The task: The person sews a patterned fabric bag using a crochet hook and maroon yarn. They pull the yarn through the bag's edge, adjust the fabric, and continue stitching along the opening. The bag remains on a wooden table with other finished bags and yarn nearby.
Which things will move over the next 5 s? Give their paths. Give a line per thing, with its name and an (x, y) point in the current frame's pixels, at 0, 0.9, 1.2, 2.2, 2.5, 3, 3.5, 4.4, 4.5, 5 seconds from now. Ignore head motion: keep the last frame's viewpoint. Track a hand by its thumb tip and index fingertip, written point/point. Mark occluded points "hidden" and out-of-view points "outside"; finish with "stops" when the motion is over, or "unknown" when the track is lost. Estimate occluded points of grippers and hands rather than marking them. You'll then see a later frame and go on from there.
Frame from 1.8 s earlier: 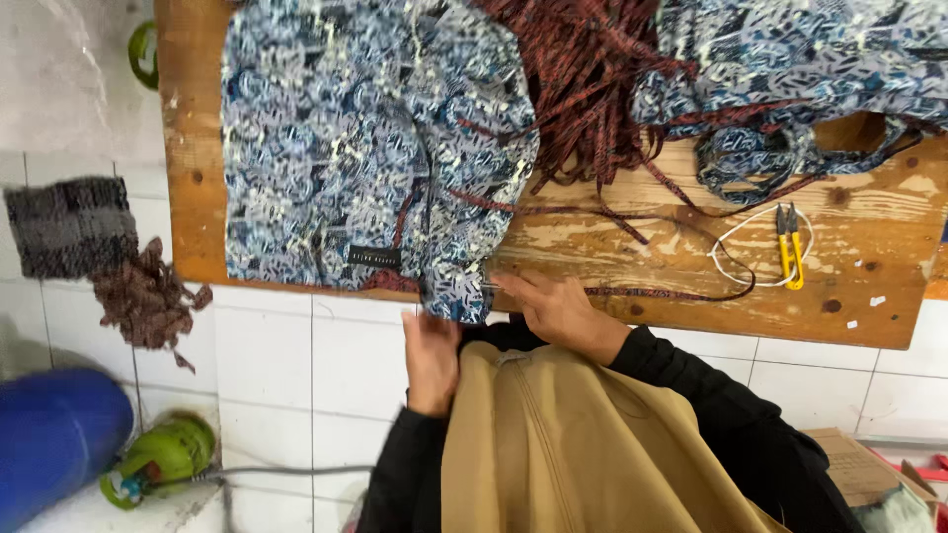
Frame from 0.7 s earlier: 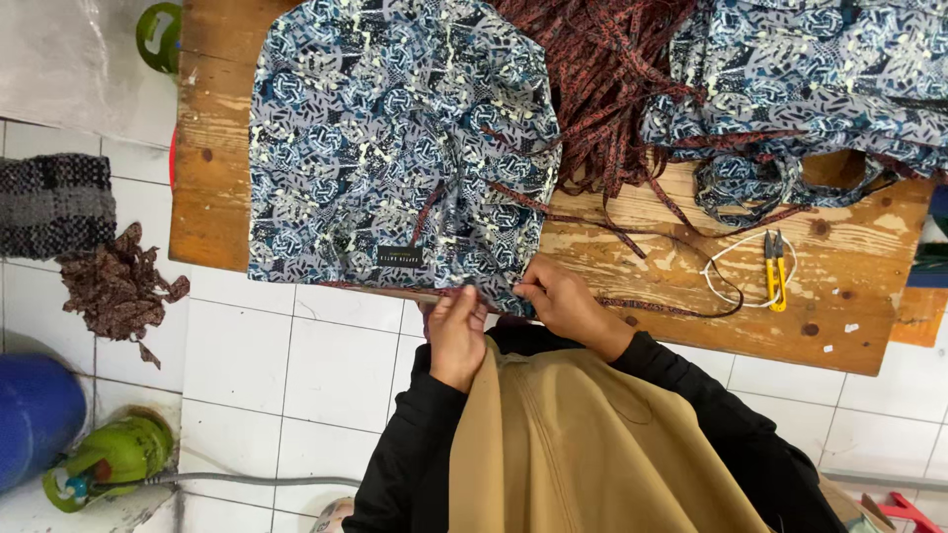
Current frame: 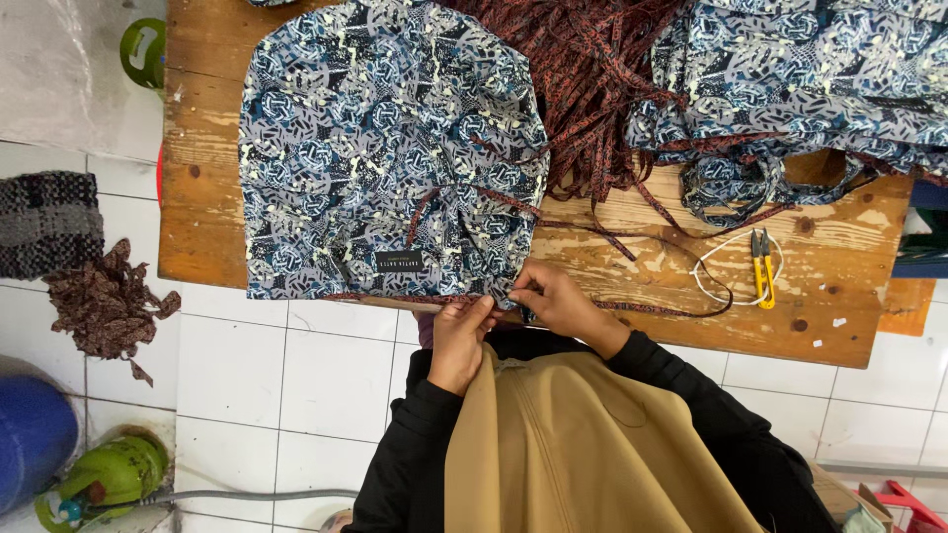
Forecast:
left hand: (486, 299)/(487, 295) (474, 291)/(474, 287) (473, 289)/(472, 288) (468, 290)/(462, 292) (465, 294)/(459, 291) (483, 295)/(481, 293) (434, 300)/(450, 294) (474, 283)/(478, 292) (447, 288)/(456, 293) (381, 272)/(379, 272)
right hand: (511, 293)/(519, 294) (526, 290)/(528, 290) (525, 296)/(514, 284) (549, 285)/(545, 280) (526, 290)/(529, 280) (515, 289)/(505, 280) (512, 289)/(503, 288) (477, 274)/(483, 273) (478, 270)/(485, 268) (464, 275)/(469, 272)

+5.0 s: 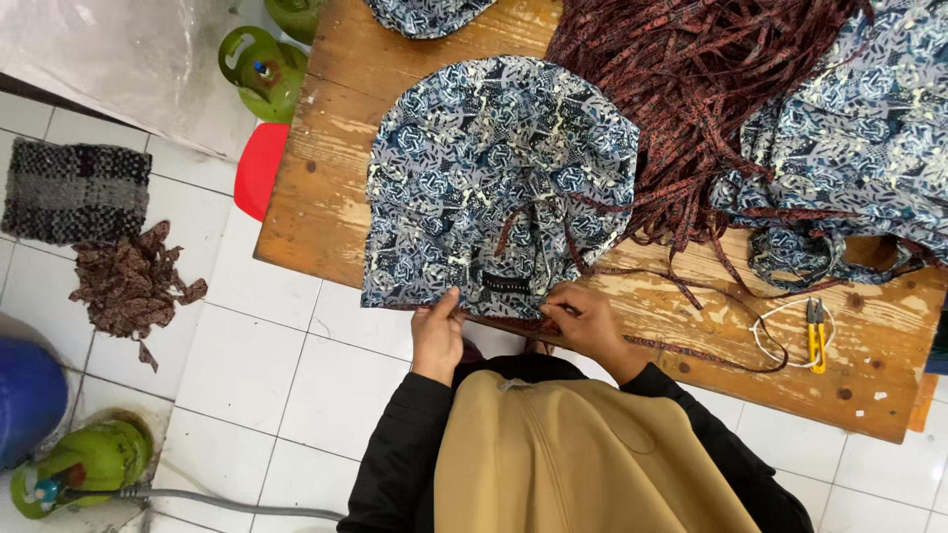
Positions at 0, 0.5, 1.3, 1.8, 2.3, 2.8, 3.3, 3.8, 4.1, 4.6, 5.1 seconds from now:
blue patterned fabric bag: (496, 190) (494, 189) (497, 192) (501, 194) (503, 197) (506, 195) (502, 194) (523, 191) (526, 196) (528, 199) (519, 204)
left hand: (451, 292)/(448, 293) (467, 296)/(465, 294) (476, 290)/(478, 293) (510, 306)/(514, 298) (442, 299)/(438, 290) (487, 308)/(484, 304) (449, 312)/(446, 298) (495, 309)/(495, 330) (529, 310)/(531, 320) (556, 303)/(552, 314) (526, 301)/(518, 288)
right hand: (546, 308)/(551, 306) (526, 303)/(523, 295) (529, 295)/(527, 286) (517, 292)/(528, 294) (522, 297)/(535, 300) (509, 305)/(527, 310) (525, 301)/(552, 308) (572, 297)/(576, 298) (604, 297)/(600, 293) (609, 291)/(605, 290) (614, 294)/(608, 290)

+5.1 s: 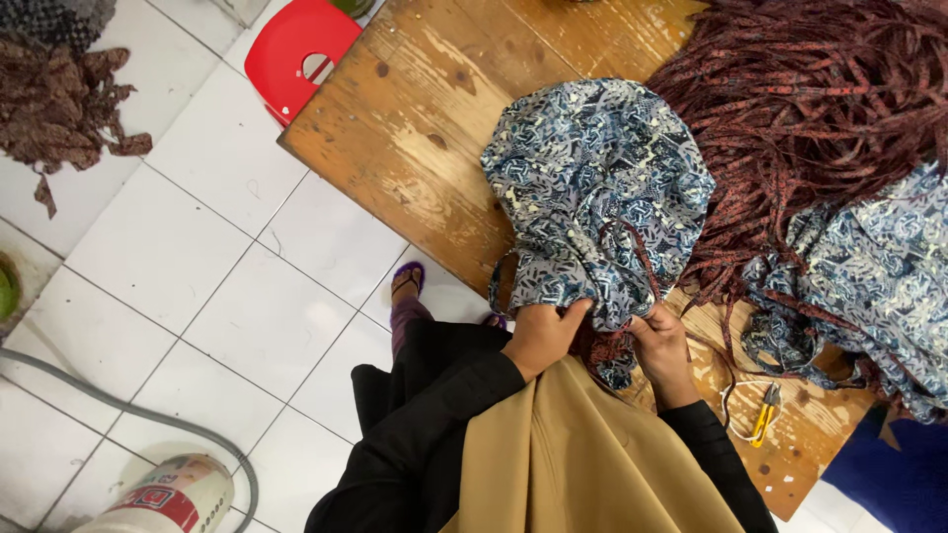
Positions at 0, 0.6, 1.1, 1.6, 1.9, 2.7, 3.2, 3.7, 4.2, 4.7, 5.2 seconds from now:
left hand: (586, 302)/(579, 286) (536, 275)/(536, 265) (519, 271)/(523, 274) (509, 270)/(505, 259) (508, 270)/(508, 245) (510, 260)/(508, 244) (531, 280)/(528, 263) (513, 271)/(511, 256) (517, 273)/(527, 253) (507, 268)/(512, 266) (519, 275)/(523, 256)
right hand: (631, 321)/(626, 315) (613, 310)/(611, 306) (612, 313)/(614, 306) (589, 316)/(603, 329) (585, 315)/(588, 318) (605, 314)/(625, 293) (559, 289)/(560, 280) (563, 292)/(568, 290) (559, 297)/(563, 294) (555, 300)/(564, 295) (557, 303)/(568, 305)

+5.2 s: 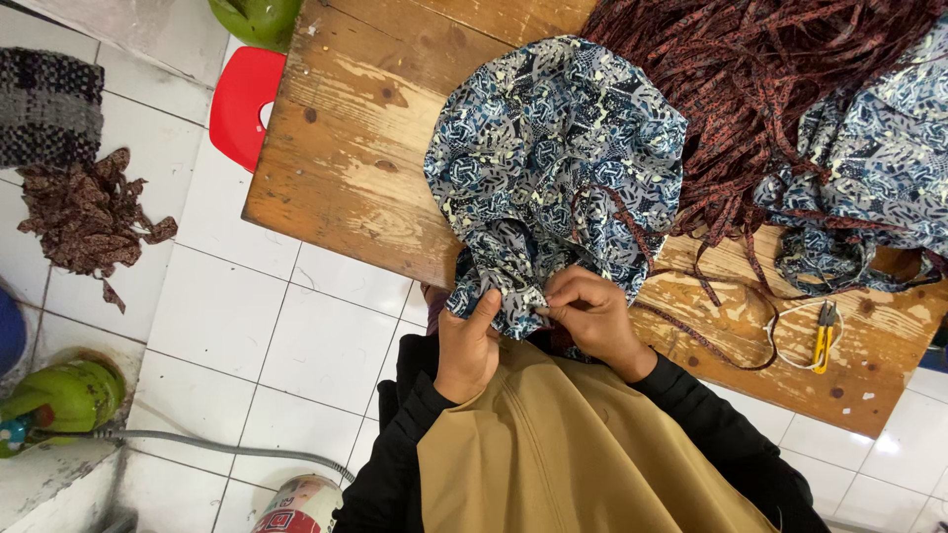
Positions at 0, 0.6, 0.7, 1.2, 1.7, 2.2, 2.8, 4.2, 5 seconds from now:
blue patterned fabric bag: (552, 184) (554, 181) (555, 181) (564, 185) (570, 192) (567, 193) (567, 194) (560, 192) (558, 197)
left hand: (491, 293)/(494, 270) (503, 301)/(499, 276) (512, 303)/(505, 284) (517, 300)/(511, 276) (503, 295)/(510, 278) (506, 296)/(506, 271) (514, 303)/(513, 276) (517, 297)/(514, 273) (519, 301)/(514, 266)

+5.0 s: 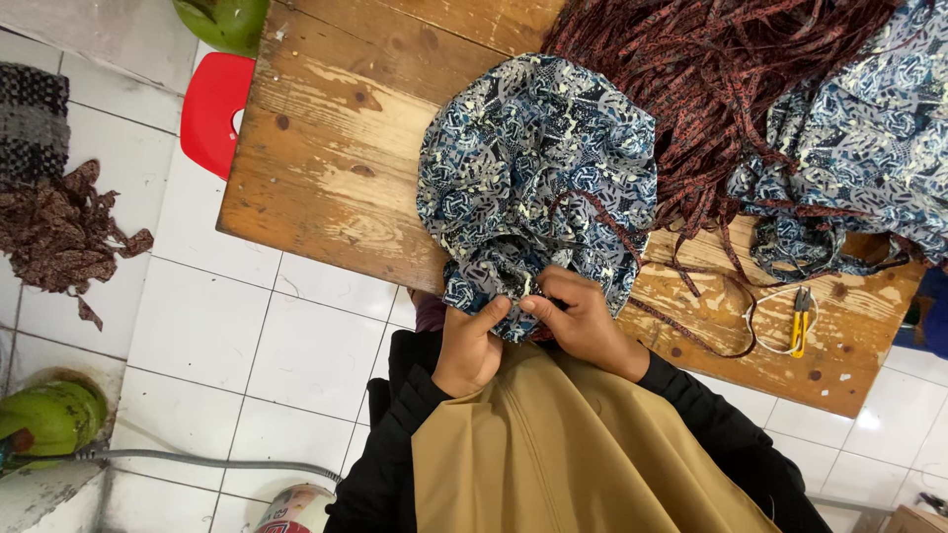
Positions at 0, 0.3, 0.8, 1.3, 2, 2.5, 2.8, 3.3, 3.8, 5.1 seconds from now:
blue patterned fabric bag: (535, 192) (539, 194) (544, 191) (552, 193) stops
left hand: (503, 299)/(496, 264) (495, 291)/(492, 263) (451, 291)/(443, 279) (508, 287)/(503, 285) (515, 286)/(517, 276) (513, 290)/(518, 280) (514, 292)/(517, 283) (506, 286)/(509, 277) stops
right hand: (522, 300)/(547, 303) (525, 303)/(545, 306) (534, 287)/(559, 295) (535, 282)/(557, 294) (534, 287)/(546, 296) (538, 289)/(539, 292) (535, 287)/(537, 287) (536, 294)/(544, 292) (531, 305)/(535, 289) (548, 289)/(547, 285)

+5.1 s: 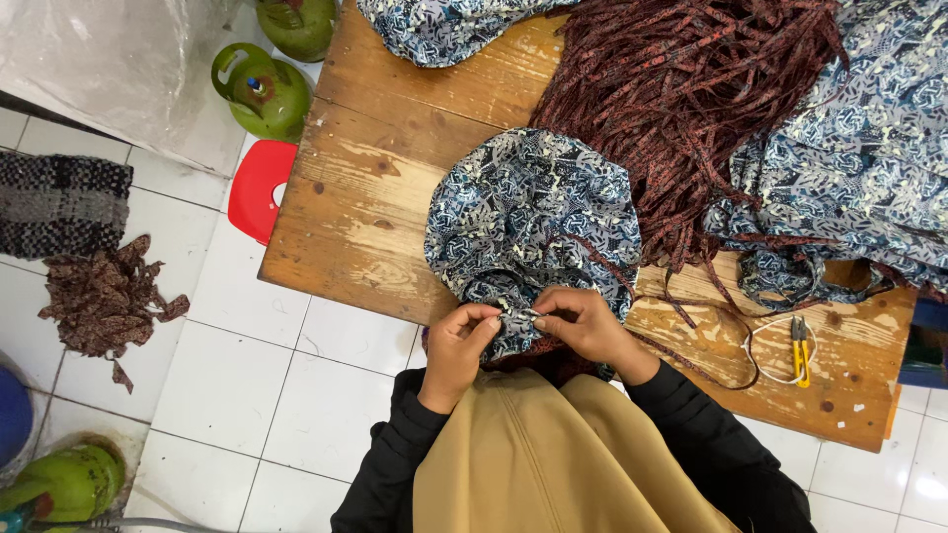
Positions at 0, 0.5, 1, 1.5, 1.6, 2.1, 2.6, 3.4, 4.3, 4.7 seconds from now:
maroon drawstring cord: (681, 360) (681, 360) (681, 360) (681, 360) (681, 360) (681, 360) (681, 360) (681, 360) (678, 354) (560, 302)
long thin metal hook: hidden hidden hidden hidden hidden hidden hidden (510, 318) (463, 298) (383, 294)
left hand: (496, 322)/(500, 316) (497, 320)/(499, 312) (491, 320)/(491, 312) (491, 320)/(494, 312) (492, 319)/(497, 313) (495, 321)/(498, 311) (499, 325)/(498, 314) (506, 329)/(507, 317) (423, 298)/(429, 289) (322, 306)/(325, 299)
right hand: (537, 323)/(537, 319) (534, 326)/(540, 321) (528, 320)/(534, 314) (530, 325)/(530, 324) (530, 325)/(532, 325) (529, 328)/(535, 324) (531, 328)/(537, 322) (533, 322)/(532, 320) (539, 316)/(542, 307) (558, 310)/(557, 300)

